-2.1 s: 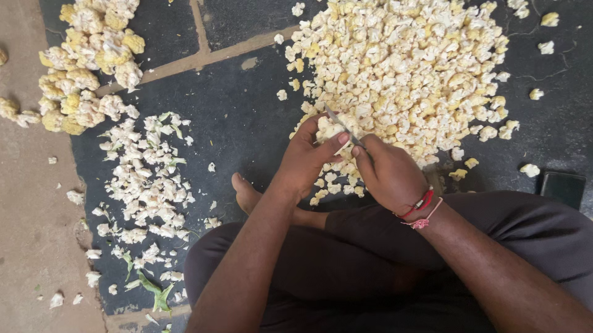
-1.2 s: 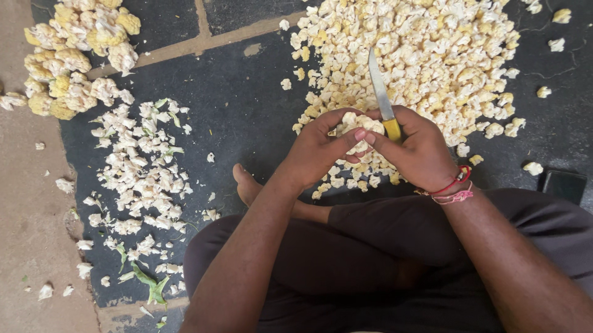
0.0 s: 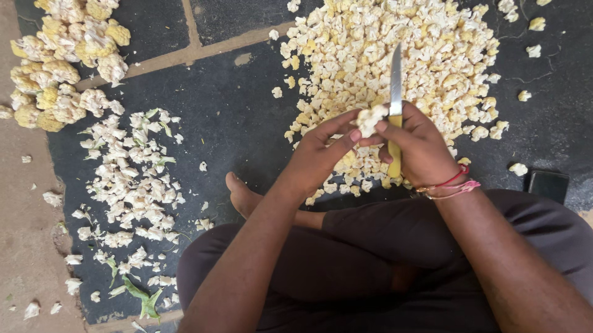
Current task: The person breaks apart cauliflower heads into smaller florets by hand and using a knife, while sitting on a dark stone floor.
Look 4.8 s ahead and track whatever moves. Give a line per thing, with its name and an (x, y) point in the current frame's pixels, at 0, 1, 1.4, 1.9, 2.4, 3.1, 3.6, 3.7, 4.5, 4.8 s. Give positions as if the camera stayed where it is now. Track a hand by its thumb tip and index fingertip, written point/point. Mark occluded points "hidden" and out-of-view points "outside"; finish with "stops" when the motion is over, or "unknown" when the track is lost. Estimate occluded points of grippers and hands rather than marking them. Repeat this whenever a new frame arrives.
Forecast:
yellow-handled knife: (396, 111) (362, 123) (354, 128) (358, 125) (283, 166) (378, 123) (378, 125) (379, 125) (380, 117) (393, 111)
large cauliflower floret: (370, 120) (349, 130) (349, 129) (357, 127) (367, 123) (358, 122) (357, 125) (357, 124) (360, 120) (358, 115)
right hand: (382, 124)/(377, 114) (368, 131)/(367, 141) (360, 135)/(356, 149) (375, 125)/(366, 161) (288, 198)/(290, 176) (360, 135)/(378, 121) (364, 133)/(382, 127) (364, 132)/(381, 125) (365, 128)/(377, 118) (369, 127)/(389, 119)

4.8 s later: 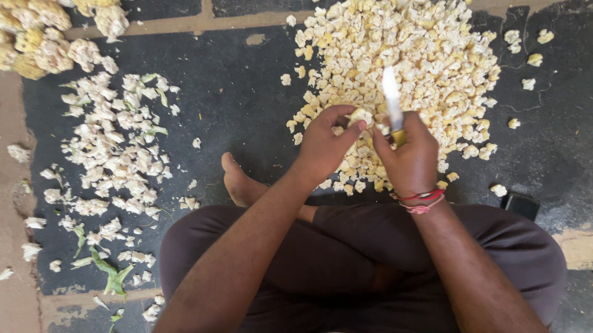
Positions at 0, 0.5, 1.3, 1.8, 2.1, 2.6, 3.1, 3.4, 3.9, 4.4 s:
yellow-handled knife: (396, 118) (368, 124) (369, 125) (398, 117) (376, 123) (360, 126) (356, 127) (385, 112) (385, 115) (359, 132)
large cauliflower floret: (360, 118) (353, 112) (360, 118) (361, 120) (346, 110) (348, 117) (351, 123) (347, 118) (337, 124) (331, 117)
left hand: (363, 125)/(355, 110) (356, 119)/(352, 106) (357, 124)/(360, 109) (354, 125)/(363, 110) (343, 114)/(348, 103) (349, 118)/(353, 111) (346, 121)/(350, 117) (346, 114)/(356, 108) (327, 102)/(344, 108) (309, 90)/(333, 98)
right hand: (371, 131)/(390, 126) (370, 137)/(372, 132) (369, 136)/(369, 144) (389, 126)/(377, 133) (377, 136)/(375, 136) (361, 141)/(364, 137) (356, 143)/(364, 138) (382, 130)/(373, 133) (383, 126)/(375, 134) (364, 145)/(360, 147)

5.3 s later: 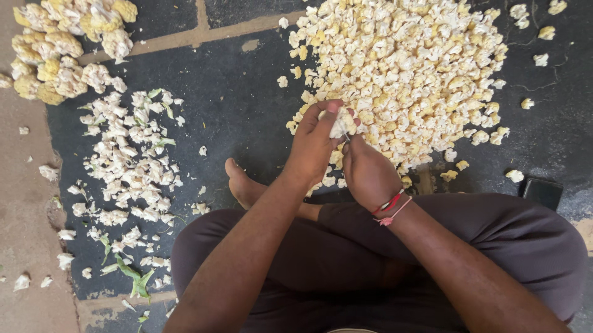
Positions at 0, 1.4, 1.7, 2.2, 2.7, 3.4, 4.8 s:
yellow-handled knife: (347, 138) (392, 110) (383, 119) (370, 121) (359, 128) (355, 134) (358, 128)
large cauliflower floret: (340, 122) (369, 127) (357, 122) (349, 115) (348, 119) (343, 124) (347, 119)
left hand: (334, 108)/(342, 106) (353, 125)/(361, 111) (359, 128)/(356, 112) (349, 120)/(349, 107) (347, 126)/(342, 113) (342, 131)/(333, 120) (349, 127)/(345, 113)
right hand: (345, 149)/(353, 150) (383, 120)/(378, 129) (371, 129)/(369, 127) (368, 128)/(368, 123) (361, 134)/(367, 136) (356, 139)/(366, 143) (361, 140)/(369, 142)

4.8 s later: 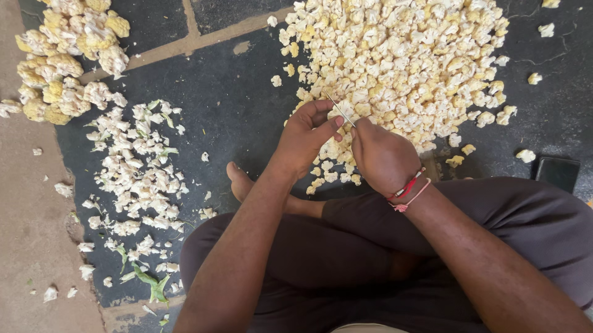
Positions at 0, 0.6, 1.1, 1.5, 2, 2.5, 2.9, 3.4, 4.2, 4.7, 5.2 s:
yellow-handled knife: (349, 121) (365, 105) (353, 120) (350, 115) (380, 98) (371, 104) (347, 117) (341, 123) (344, 133) (367, 111) (387, 104)
large cauliflower floret: (340, 113) (343, 108) (343, 106) (343, 107) (338, 108) (343, 114) (324, 111) (319, 118) (335, 125) (338, 122) (332, 120)
left hand: (342, 120)/(339, 106) (336, 116)/(343, 101) (336, 112)/(342, 102) (338, 113)/(341, 103) (334, 108)/(346, 97) (327, 107)/(344, 99) (306, 98)/(329, 90) (296, 89)/(327, 98) (321, 100)/(340, 108) (345, 121)/(353, 100) (319, 99)/(343, 102)
right hand: (353, 133)/(362, 135) (365, 119)/(360, 128) (354, 131)/(361, 135) (355, 131)/(362, 131) (377, 109)/(367, 122) (372, 112)/(363, 124) (352, 131)/(359, 138) (347, 135)/(355, 137) (343, 140)/(348, 119) (366, 123)/(359, 138) (375, 121)/(376, 123)

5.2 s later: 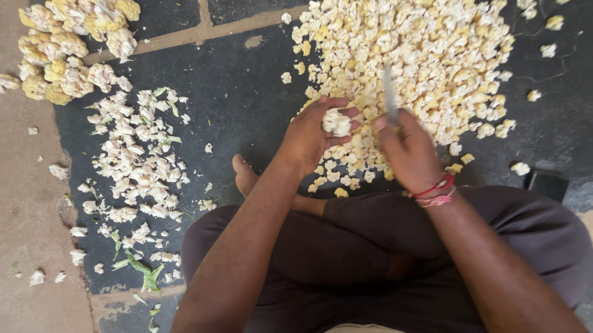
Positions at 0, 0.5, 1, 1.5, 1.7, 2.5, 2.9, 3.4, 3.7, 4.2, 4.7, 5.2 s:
yellow-handled knife: (392, 109) (406, 113) (377, 119) (376, 122) (372, 130) (367, 136) (362, 132) (425, 115) (254, 167) (391, 118) (399, 108) (393, 113)
large cauliflower floret: (336, 122) (361, 115) (358, 120) (357, 123) (358, 124) (362, 115) (366, 116) (368, 106) (371, 116) (370, 126) (352, 109) (352, 103)
cauliflower stem piece: hidden hidden hidden hidden hidden hidden hidden (451, 82) (202, 181) (201, 155) stops
left hand: (325, 100)/(347, 105) (354, 121)/(353, 96) (350, 127)/(361, 103) (349, 127)/(361, 106) (350, 128)/(359, 109) (357, 121)/(356, 104) (357, 122)/(367, 110) (358, 112)/(371, 92) (366, 113)/(373, 100) (366, 129)/(369, 115) (344, 111)/(349, 99) (350, 111)/(348, 98)
right hand: (379, 125)/(379, 127) (391, 120)/(386, 108) (385, 129)/(375, 137) (376, 134)/(370, 146) (367, 140)/(362, 144) (375, 117)/(364, 155) (373, 117)/(367, 158) (450, 99)/(405, 134) (255, 202)/(270, 177) (376, 134)/(383, 117) (383, 118)/(391, 108) (366, 134)/(389, 125)

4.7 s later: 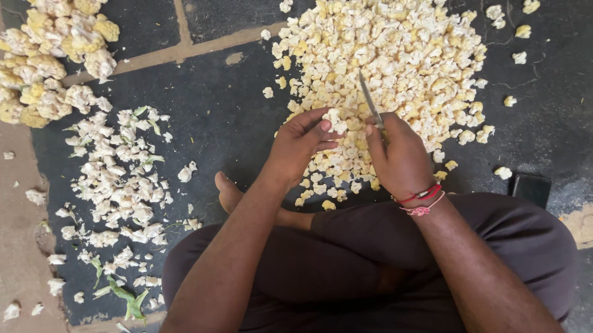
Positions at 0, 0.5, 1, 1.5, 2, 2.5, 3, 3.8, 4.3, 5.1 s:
yellow-handled knife: (378, 119) (373, 124) (345, 129) (362, 113) (399, 95) (379, 120) (376, 115) (438, 96) (391, 113) (385, 116)
large cauliflower floret: (335, 121) (334, 115) (339, 118) (353, 113) hidden hidden hidden hidden hidden hidden
small cauliflower floret: hidden hidden hidden hidden hidden (345, 135) (352, 124) (324, 120) hidden hidden
left hand: (327, 123)/(331, 112) (332, 123)/(330, 111) (332, 124)/(333, 114) (332, 126)/(339, 114) (325, 117)/(325, 107) (342, 142)/(350, 127) (347, 122)/(351, 119) (329, 126)/(324, 118) (368, 134)/(370, 122) (337, 257)/(357, 217)
right hand: (363, 129)/(370, 120) (349, 145)/(370, 135) (347, 140)/(354, 143) (361, 129)/(357, 138) (392, 117)/(388, 117) (368, 130)/(373, 126) (355, 133)/(359, 118) (407, 116)/(425, 102) (373, 143)/(376, 126) (371, 132)/(379, 120)

